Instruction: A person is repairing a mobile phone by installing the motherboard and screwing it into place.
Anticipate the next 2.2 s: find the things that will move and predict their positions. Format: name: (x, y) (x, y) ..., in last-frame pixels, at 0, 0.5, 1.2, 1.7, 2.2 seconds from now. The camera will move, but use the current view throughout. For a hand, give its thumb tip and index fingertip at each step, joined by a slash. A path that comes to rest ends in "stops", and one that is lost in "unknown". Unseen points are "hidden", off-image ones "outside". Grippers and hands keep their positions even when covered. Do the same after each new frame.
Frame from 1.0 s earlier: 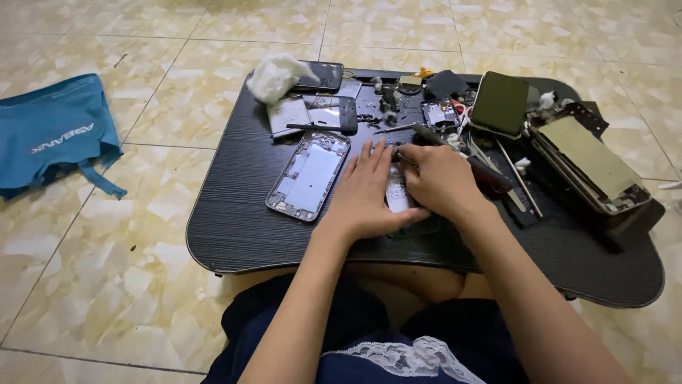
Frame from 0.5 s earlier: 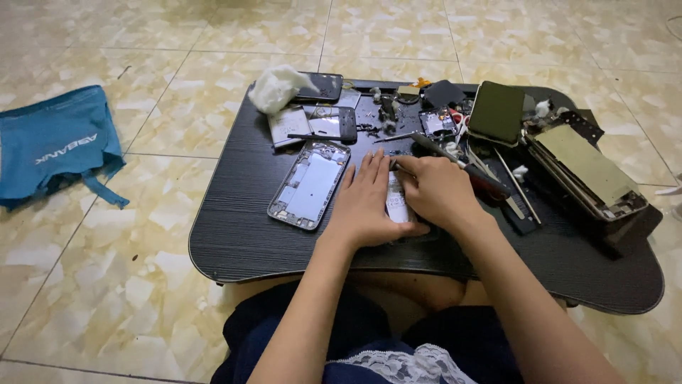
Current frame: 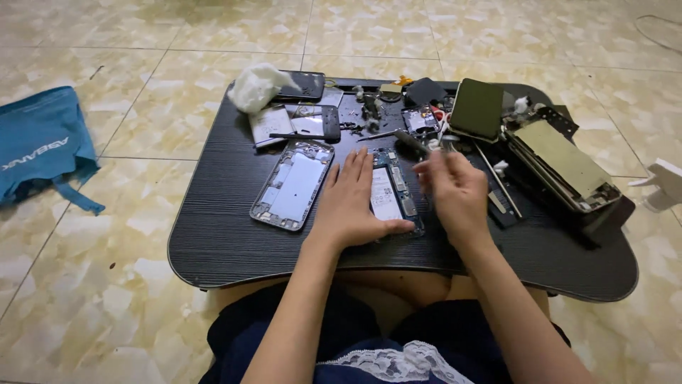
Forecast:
small silver precision screwdriver: (437, 156) (456, 178) (458, 167) (443, 179) (424, 194)
right hand: (435, 153)/(417, 168) (503, 149)/(452, 158) (478, 151)/(464, 155) (427, 171)/(419, 160) (414, 183)/(402, 177)

